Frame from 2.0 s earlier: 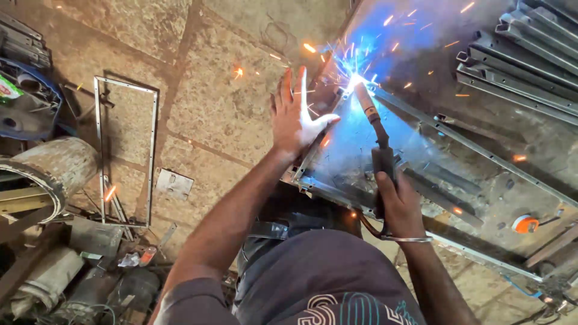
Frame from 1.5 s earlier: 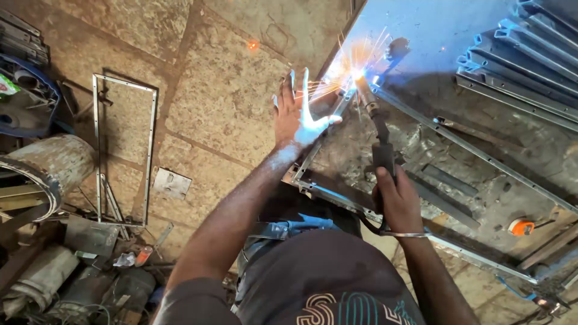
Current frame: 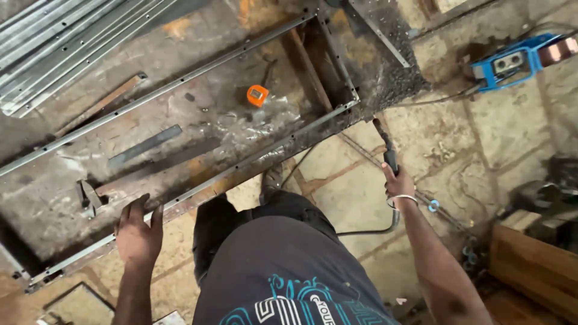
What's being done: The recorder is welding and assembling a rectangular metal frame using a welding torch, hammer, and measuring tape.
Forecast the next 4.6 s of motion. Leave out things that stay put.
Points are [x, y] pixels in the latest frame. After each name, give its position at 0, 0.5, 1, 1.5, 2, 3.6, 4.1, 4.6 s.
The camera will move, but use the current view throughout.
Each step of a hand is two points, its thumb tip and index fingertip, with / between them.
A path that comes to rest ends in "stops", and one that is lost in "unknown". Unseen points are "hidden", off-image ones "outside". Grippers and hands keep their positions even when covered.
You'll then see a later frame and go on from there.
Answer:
black welding torch: [389, 155] hidden hidden hidden [366, 133] hidden hidden [371, 123]
long rectangular steel frame: [185, 149] [185, 149] [194, 135] [184, 140] [183, 154] [183, 148] [195, 144] [190, 123]
left hand: [157, 208]/[144, 197] [181, 226]/[164, 219] [18, 291]/[22, 290] [23, 242]/[17, 242] outside/[1, 271] [13, 233]/[12, 241] [2, 237]/outside outside
right hand: [383, 165]/[387, 175] [345, 155]/[354, 159] unknown

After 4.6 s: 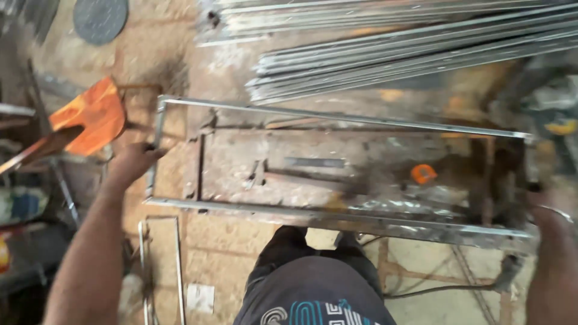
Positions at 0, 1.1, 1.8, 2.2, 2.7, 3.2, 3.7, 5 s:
black welding torch: [508, 271] [508, 271] [508, 271] [501, 271] [490, 299] outside [531, 317] [535, 308]
long rectangular steel frame: [341, 170] [371, 161] [339, 183] [342, 176] [376, 182] stops
left hand: [163, 151]/[153, 151] [110, 158]/[114, 156] [229, 143]/[219, 147] [263, 162]/[247, 159] [398, 214]/[393, 195] [549, 300]/[522, 272] [558, 312]/[513, 281] [556, 303]/[518, 285]
right hand: [504, 186]/[523, 180] outside [540, 204]/[554, 202] [495, 275]/[524, 283] [480, 303]/[489, 305] outside outside [541, 322]/outside

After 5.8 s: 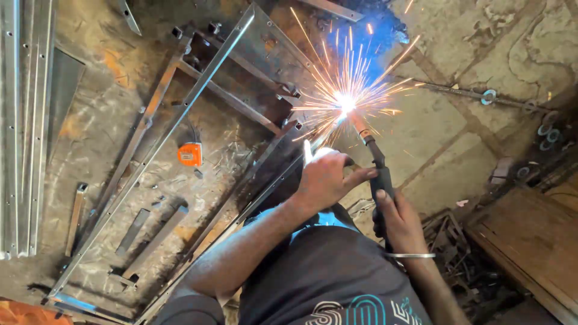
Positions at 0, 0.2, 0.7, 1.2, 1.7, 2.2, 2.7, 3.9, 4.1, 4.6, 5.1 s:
black welding torch: [379, 166] [382, 166] [381, 166] [384, 166] [383, 166] [384, 165] [400, 157] [290, 64] stops
left hand: [375, 176]/[352, 168] [377, 177]/[350, 167] [378, 176]/[351, 170] [378, 177]/[348, 170] [378, 177]/[349, 167] [380, 175]/[348, 170] [368, 164]/[341, 149] [290, 77]/[298, 75] [293, 76]/[286, 71] [290, 77]/[284, 73] [285, 78]/[283, 73]
right hand: [382, 192]/[376, 199] [384, 193]/[378, 198] [383, 192]/[377, 199] [386, 191]/[379, 199] [385, 191]/[379, 200] [386, 191]/[379, 197] [401, 186]/[389, 194] [312, 96]/[314, 112] stops

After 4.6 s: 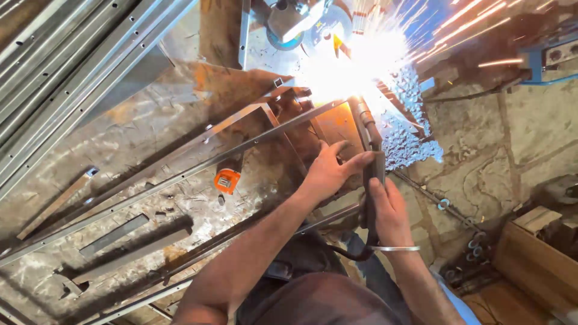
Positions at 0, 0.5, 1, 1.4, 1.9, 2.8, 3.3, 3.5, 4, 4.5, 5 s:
black welding torch: [375, 152] [375, 153] [374, 154] [375, 156] [374, 155] [372, 156] [371, 159] [370, 159] [369, 161] [388, 189] [370, 279]
left hand: [368, 160]/[343, 144] [367, 161]/[343, 144] [367, 161]/[345, 144] [367, 164]/[344, 144] [367, 162]/[344, 143] [365, 164]/[345, 145] [365, 167]/[345, 146] [364, 168]/[343, 146] [362, 169]/[343, 146] [361, 167]/[343, 145] [306, 246]/[310, 219]
right hand: [376, 181]/[366, 187] [376, 182]/[366, 190] [375, 181]/[365, 189] [376, 185]/[365, 191] [374, 183]/[362, 190] [373, 185]/[365, 190] [372, 189]/[363, 196] [371, 189]/[361, 193] [369, 189]/[359, 195] [388, 221]/[376, 221] [368, 306]/[362, 304]

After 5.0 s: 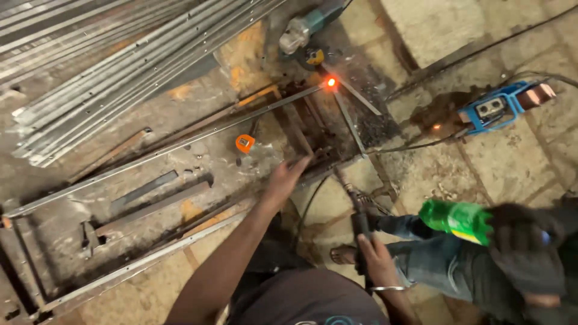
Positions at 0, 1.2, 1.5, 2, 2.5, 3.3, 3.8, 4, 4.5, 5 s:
black welding torch: [359, 215] [123, 302] [116, 298] [106, 302] [103, 303] [100, 302] [101, 302] [101, 301] [104, 298] [104, 295]
left hand: [304, 162]/[306, 158] [105, 304]/[121, 284] [124, 292]/[135, 279] [88, 315]/[115, 287] [96, 306]/[114, 287] [89, 311]/[114, 288] [91, 309]/[114, 289] [87, 312]/[112, 291] [94, 306]/[116, 287] [85, 307]/[111, 286]
right hand: [361, 238]/[357, 245] [132, 319]/[151, 315] [124, 313]/[144, 311] [113, 315]/[130, 310] [111, 317]/[129, 313] [110, 314]/[124, 313] [110, 315]/[125, 312] [111, 313]/[127, 311] [113, 310]/[132, 309] [112, 307]/[133, 303]

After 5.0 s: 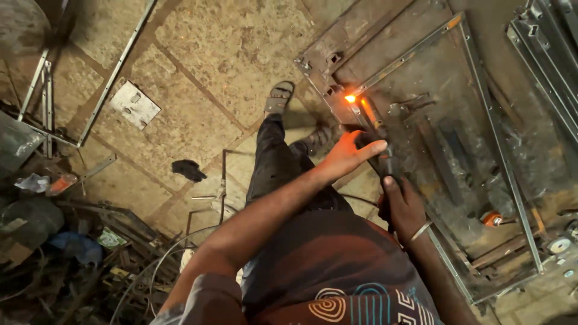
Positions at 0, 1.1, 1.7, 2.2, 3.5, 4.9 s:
black welding torch: [387, 153] [465, 90] [465, 84] [465, 82] [462, 89] [463, 97]
left hand: [381, 146]/[378, 142] [468, 80]/[436, 19] [466, 81]/[420, 34] [470, 75]/[421, 32] [465, 81]/[420, 38] [464, 79]/[433, 21]
right hand: [390, 179]/[383, 187] [463, 112]/[437, 127] [464, 105]/[440, 115] [464, 103]/[442, 113] [460, 110]/[438, 121] [460, 117]/[436, 130]

